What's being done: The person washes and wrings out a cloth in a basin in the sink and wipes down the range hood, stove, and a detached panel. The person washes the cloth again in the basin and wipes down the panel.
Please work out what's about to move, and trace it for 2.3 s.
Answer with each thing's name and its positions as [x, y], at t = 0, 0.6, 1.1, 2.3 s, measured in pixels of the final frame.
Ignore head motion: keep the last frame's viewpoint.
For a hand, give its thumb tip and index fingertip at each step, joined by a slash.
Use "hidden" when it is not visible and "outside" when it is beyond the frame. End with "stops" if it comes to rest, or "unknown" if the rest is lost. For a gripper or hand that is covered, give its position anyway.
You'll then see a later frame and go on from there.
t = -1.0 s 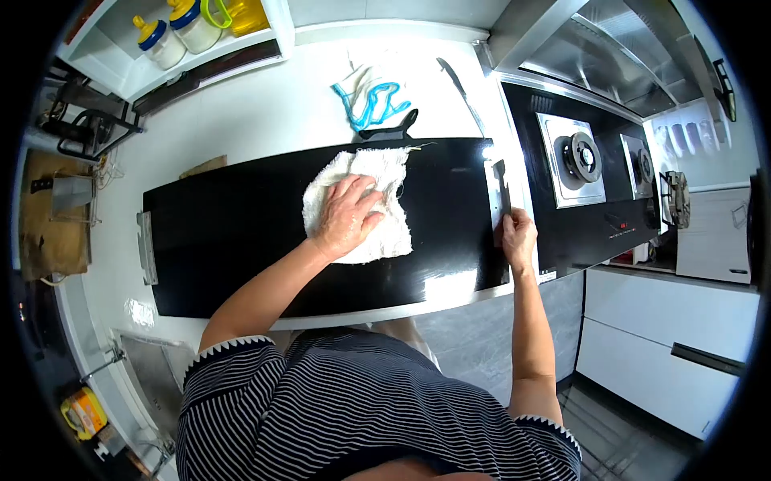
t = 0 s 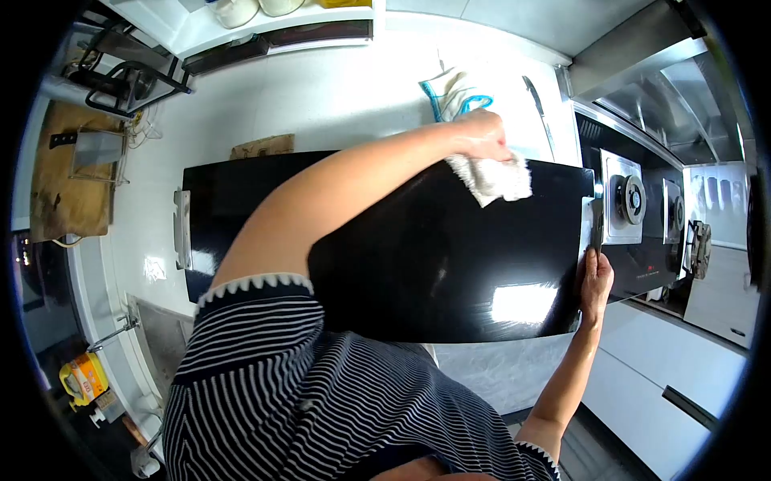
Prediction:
white cloth: [492, 174] [347, 183] [244, 180] [258, 186]
long glossy black panel: [404, 247] [390, 253] [386, 254] [407, 229]
left hand: [508, 158]/[494, 153] [353, 163]/[348, 166] [247, 166]/[247, 168] [276, 182]/[272, 157]
right hand: [593, 248]/[585, 266] [587, 263]/[579, 277] [587, 270]/[579, 280] [568, 226]/[568, 240]

